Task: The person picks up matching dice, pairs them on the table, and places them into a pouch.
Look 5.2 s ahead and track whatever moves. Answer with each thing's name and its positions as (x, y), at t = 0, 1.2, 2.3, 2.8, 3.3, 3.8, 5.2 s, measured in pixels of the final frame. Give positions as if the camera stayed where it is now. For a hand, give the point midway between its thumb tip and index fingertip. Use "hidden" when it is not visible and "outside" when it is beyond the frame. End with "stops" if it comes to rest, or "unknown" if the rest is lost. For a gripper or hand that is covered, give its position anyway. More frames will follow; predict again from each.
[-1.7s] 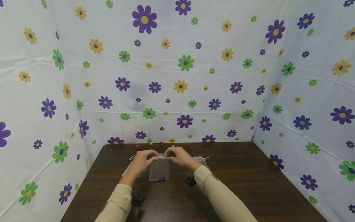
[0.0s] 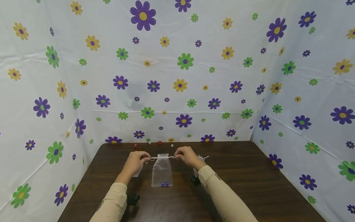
sheer white drawstring pouch: (138, 171) (138, 171) (138, 171) (138, 171) (138, 171) (132, 158) (132, 160)
left hand: (148, 160) (149, 161) (139, 160) (124, 163) (125, 164) (128, 165) (127, 173)
right hand: (175, 158) (176, 159) (172, 158) (151, 164) (143, 167) (140, 168) (141, 171)

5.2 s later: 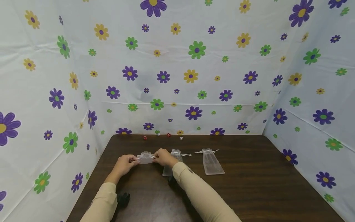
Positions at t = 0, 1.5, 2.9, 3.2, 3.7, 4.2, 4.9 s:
left hand: (137, 165) (136, 167) (136, 166) (135, 166) (137, 154) (141, 158) (142, 159)

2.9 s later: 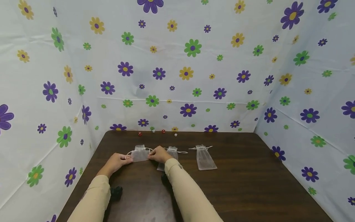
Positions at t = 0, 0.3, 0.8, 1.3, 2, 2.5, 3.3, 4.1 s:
left hand: (131, 162) (130, 162) (132, 149) (136, 154) stops
right hand: (147, 160) (147, 160) (147, 160) (147, 160) (147, 160) (150, 160) (151, 153) (172, 135)

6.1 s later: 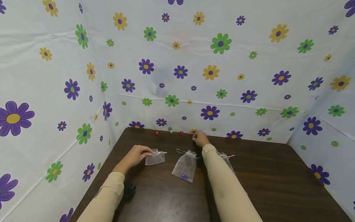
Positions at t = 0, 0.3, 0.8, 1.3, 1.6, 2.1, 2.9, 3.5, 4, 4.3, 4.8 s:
small white die: (194, 139) (191, 137) (184, 144) (184, 146) stops
right hand: (193, 139) (189, 138) (183, 146) (183, 148) (182, 148) (176, 142) (154, 156) (156, 158) (157, 156) (157, 157) (159, 155)

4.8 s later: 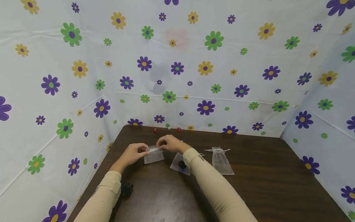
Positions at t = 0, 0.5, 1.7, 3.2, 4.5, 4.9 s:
small white die: (169, 128) hidden (168, 128) (175, 129) (181, 142) (181, 142)
right hand: (157, 149) (166, 137) (167, 131) (174, 130) (183, 144) (183, 144)

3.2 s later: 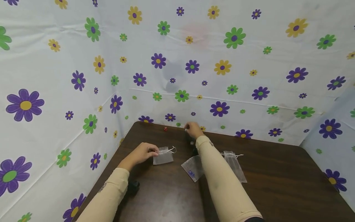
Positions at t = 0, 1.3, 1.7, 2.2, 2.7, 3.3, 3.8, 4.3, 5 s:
small white die: (186, 129) (192, 143) (192, 143) (192, 143) (192, 144) (192, 143) (191, 140) (184, 132) (175, 130)
right hand: (185, 130) (194, 145) (194, 145) (193, 145) (191, 145) (191, 145) (190, 142) (182, 133) (173, 133)

